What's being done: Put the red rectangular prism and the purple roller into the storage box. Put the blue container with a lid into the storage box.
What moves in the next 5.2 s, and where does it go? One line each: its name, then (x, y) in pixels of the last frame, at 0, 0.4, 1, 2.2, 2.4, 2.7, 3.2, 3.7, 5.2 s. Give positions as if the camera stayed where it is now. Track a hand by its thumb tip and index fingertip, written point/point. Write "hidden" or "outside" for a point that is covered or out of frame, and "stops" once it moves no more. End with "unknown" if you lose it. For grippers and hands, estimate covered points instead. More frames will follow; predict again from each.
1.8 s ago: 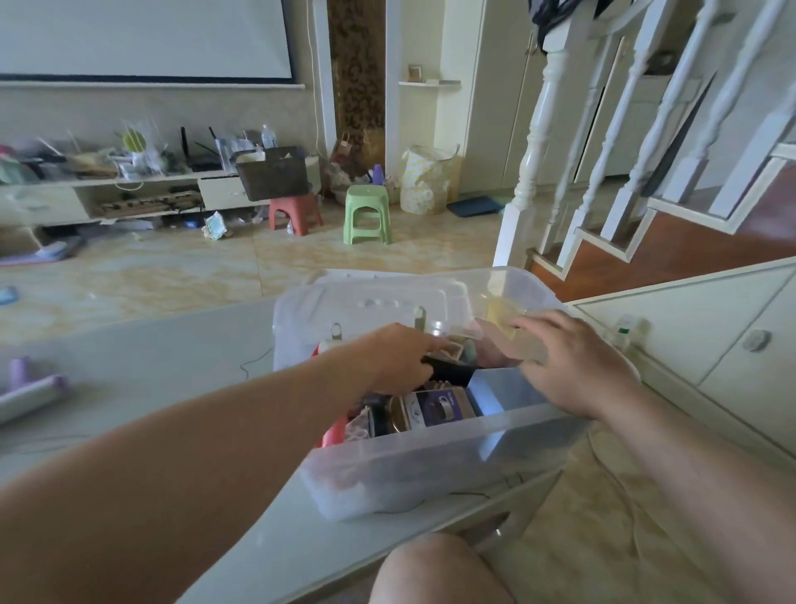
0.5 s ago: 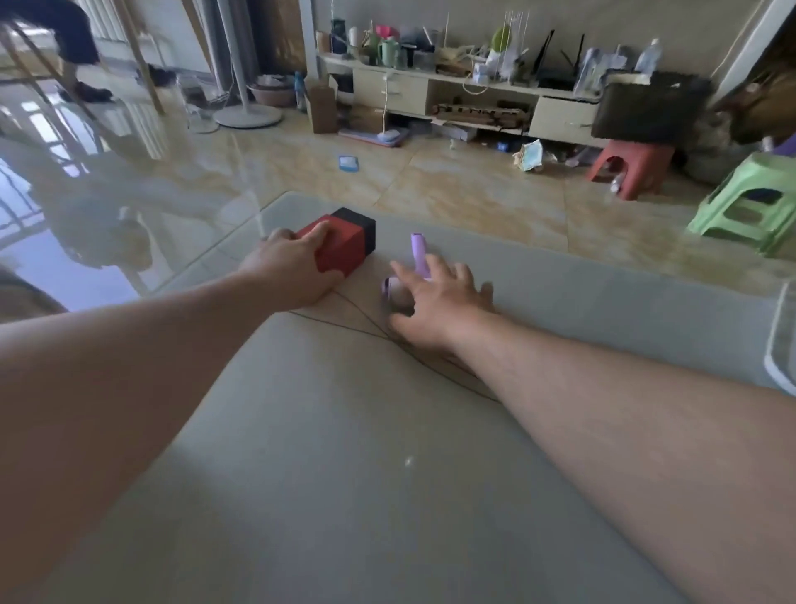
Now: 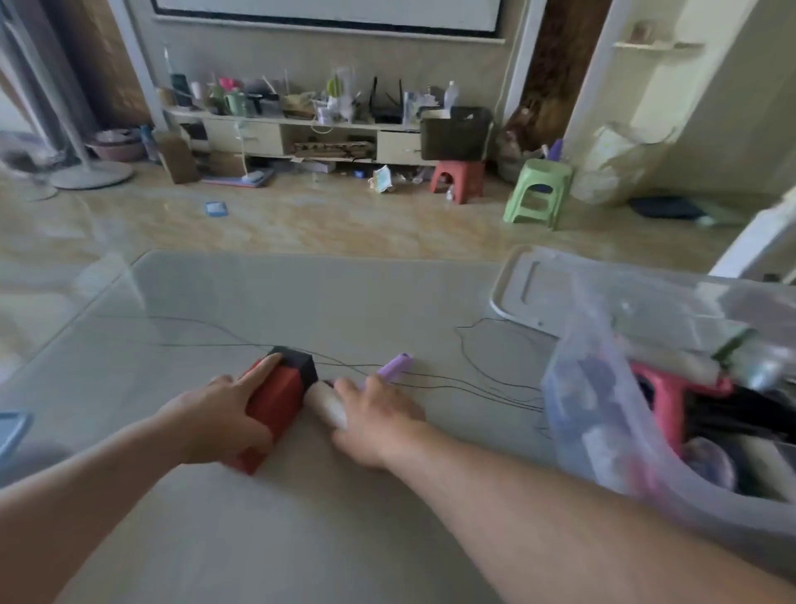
red rectangular box with black end: (274, 405) (611, 308) outside (714, 416) (727, 420) (761, 418) stops
purple lint roller: (351, 392) (726, 286) (753, 465) (711, 457) (700, 454) (708, 455) stops
container with blue lid and yellow valve: (10, 438) hidden hidden hidden hidden hidden outside (127, 442) outside
left hand: (268, 447)/(284, 353) (565, 390)/(585, 182) outside (769, 366)/(731, 324) outside/(720, 307) (688, 477)/(646, 377) outside (90, 525)/(107, 419) outside
right hand: (342, 428)/(341, 390) (698, 355)/(674, 292) outside/(790, 447) outside/(787, 440) outside/(780, 418) (784, 423)/(765, 342) (251, 431)/(225, 360) (159, 478)/(139, 370) outside

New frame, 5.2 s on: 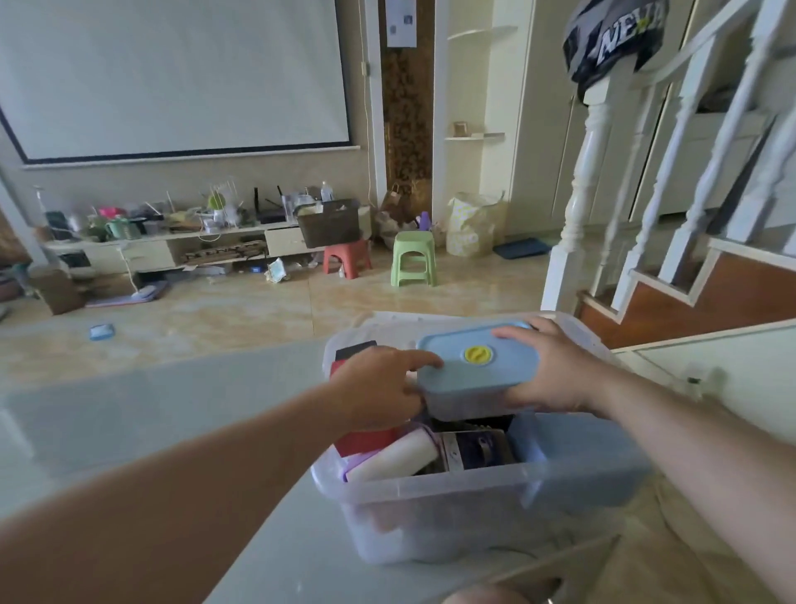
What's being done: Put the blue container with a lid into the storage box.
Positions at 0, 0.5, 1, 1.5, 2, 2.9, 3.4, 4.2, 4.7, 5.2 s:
red rectangular box with black end: (361, 430) (361, 430) (363, 428) (364, 427) (356, 411) (366, 419) (358, 429) (375, 423) (370, 405) (360, 380)
container with blue lid and yellow valve: (478, 367) (445, 379) (500, 324) (455, 339) (399, 326) (404, 347) (413, 356) (423, 364) (435, 367) (435, 367)
left hand: (418, 393)/(444, 357) (394, 408)/(410, 380) (408, 399)/(410, 392) (425, 418)/(416, 399) (348, 334)/(358, 303) (389, 365)/(391, 324) (383, 361)/(395, 324) (399, 460)/(407, 384) (407, 422)/(385, 387) (394, 439)/(393, 425)
right hand: (501, 408)/(489, 331) (474, 429)/(461, 345) (532, 364)/(527, 289) (485, 379)/(484, 305) (417, 363)/(425, 298) (428, 381)/(414, 319) (437, 395)/(430, 335) (468, 392)/(445, 332) (528, 355)/(506, 306) (376, 356)/(373, 340)

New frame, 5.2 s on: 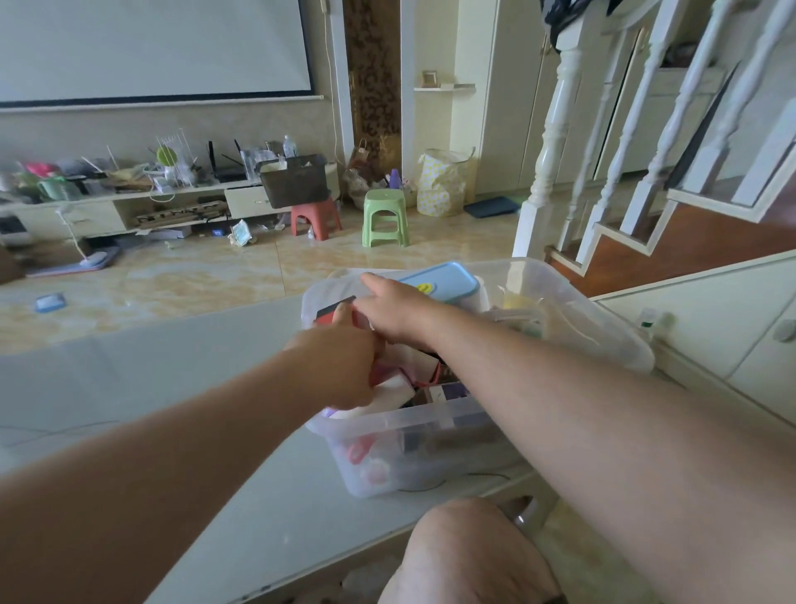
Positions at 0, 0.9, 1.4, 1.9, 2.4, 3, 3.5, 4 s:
red rectangular box with black end: (342, 324) (474, 331) (420, 344) (419, 346) (427, 356) outside stops
clear plastic storage box: (466, 386) (466, 386) (466, 386) (466, 386) (466, 386) (417, 397) (107, 440) (85, 430)
left hand: (379, 378)/(376, 368) (436, 347)/(457, 346) (418, 365)/(409, 319) (400, 325)/(390, 321) (414, 332)/(415, 300) (240, 391)/(239, 408) outside outside
right hand: (357, 300)/(353, 287) (493, 325)/(496, 302) (435, 325)/(456, 286) (430, 311)/(450, 298) (427, 316)/(444, 294) (572, 353)/(578, 341) (266, 356)/(286, 347) (224, 338)/(241, 339)

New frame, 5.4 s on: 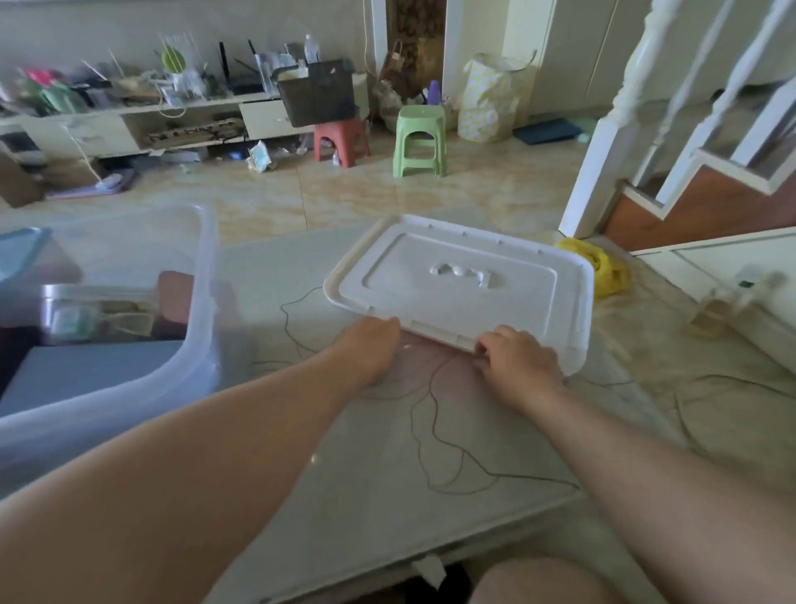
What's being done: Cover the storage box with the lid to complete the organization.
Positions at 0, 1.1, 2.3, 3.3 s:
white storage box lid with handle: (460, 284) (183, 282) outside outside
left hand: (388, 342)/(386, 334) outside outside outside
right hand: (483, 358)/(480, 356) (418, 341)/(360, 354) (169, 269)/(169, 221) (196, 302)/(208, 286)

